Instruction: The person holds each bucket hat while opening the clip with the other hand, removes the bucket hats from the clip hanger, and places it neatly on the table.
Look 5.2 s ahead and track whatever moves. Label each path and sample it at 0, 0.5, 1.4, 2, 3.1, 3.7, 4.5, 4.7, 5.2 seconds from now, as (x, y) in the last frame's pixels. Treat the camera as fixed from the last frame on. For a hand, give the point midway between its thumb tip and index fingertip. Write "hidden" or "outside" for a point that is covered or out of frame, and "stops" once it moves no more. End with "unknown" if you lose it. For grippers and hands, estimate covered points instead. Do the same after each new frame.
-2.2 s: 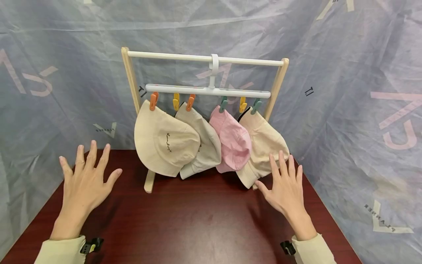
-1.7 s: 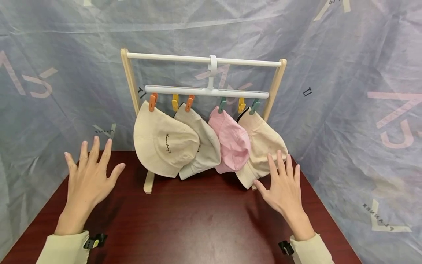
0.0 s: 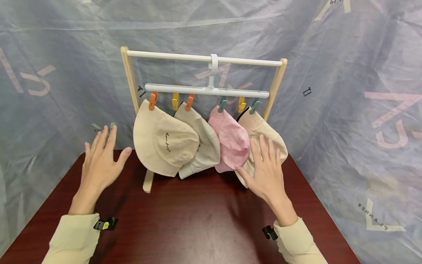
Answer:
left hand: (121, 137) (120, 134) (125, 129) (128, 125) (133, 123) (135, 125) stops
right hand: (245, 154) (239, 150) (225, 135) (213, 123) (195, 113) (189, 111) (174, 109) (164, 107) (156, 104)

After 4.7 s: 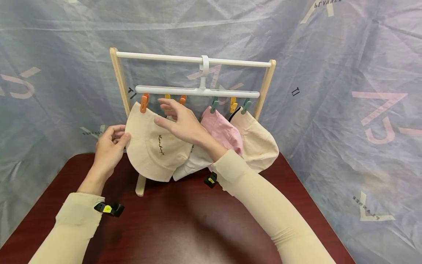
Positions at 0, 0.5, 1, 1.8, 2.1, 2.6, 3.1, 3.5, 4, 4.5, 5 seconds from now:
cream bucket hat with black script: (157, 144) (157, 145) (157, 145) (157, 146) (157, 146) (155, 147) (155, 148) (154, 149) (153, 150) (153, 151) (147, 152)
orange hanger clip: (144, 103) (144, 103) (144, 103) (145, 102) (145, 103) (143, 106) (143, 107) (143, 109) (143, 110) stops
left hand: (127, 129) (127, 130) (128, 131) (128, 132) (129, 132) (127, 134) (127, 135) (127, 136) (126, 137) (125, 137) (118, 142)
right hand: (157, 108) (148, 106) (145, 104) (143, 99) (142, 98) (142, 99) stops

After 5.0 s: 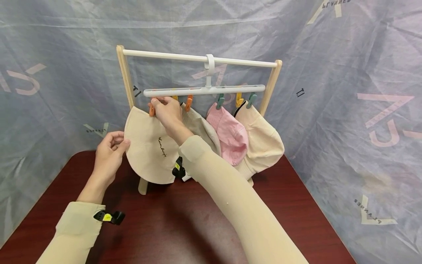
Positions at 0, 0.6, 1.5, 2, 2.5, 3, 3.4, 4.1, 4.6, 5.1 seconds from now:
cream bucket hat with black script: (154, 147) (148, 149) (146, 151) stops
orange hanger clip: (152, 109) (152, 109) (153, 108) (153, 108) (152, 108) (152, 108) (152, 106) (152, 104) (154, 95) (154, 95)
left hand: (127, 136) (119, 142) (117, 145) (116, 146) stops
right hand: (152, 98) (152, 98) (151, 98) (151, 99) (151, 98) (151, 98) (150, 98) (151, 98) (157, 107) (171, 115)

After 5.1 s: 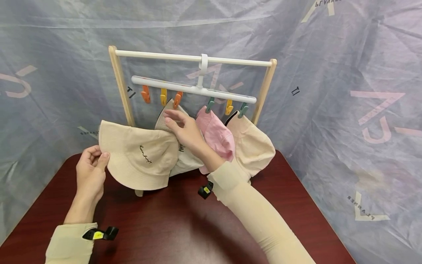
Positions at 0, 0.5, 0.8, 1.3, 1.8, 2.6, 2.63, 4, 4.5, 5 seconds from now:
cream bucket hat with black script: (137, 155) (137, 155) (135, 156) (135, 156) (133, 155) (133, 155) (132, 155) (130, 155) stops
left hand: (106, 150) (106, 151) (104, 151) (104, 151) (102, 150) (100, 148) (100, 148) (97, 148) stops
right hand: (165, 115) (178, 128) (181, 137) (185, 148) (181, 154) (171, 164) (171, 164) (167, 172) stops

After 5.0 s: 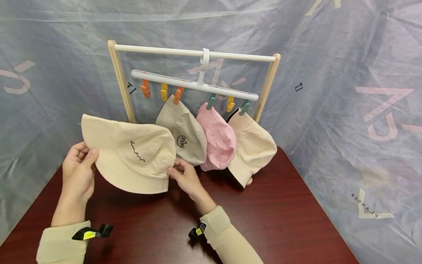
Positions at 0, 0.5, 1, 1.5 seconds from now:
left hand: (95, 145) (92, 147) (93, 151) (91, 155)

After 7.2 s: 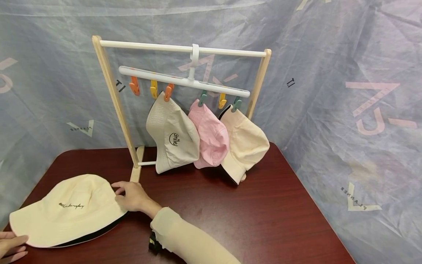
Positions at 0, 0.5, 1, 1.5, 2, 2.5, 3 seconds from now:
right hand: (114, 190) (126, 185) (134, 174) (146, 159) (158, 144) (171, 129) (179, 117)

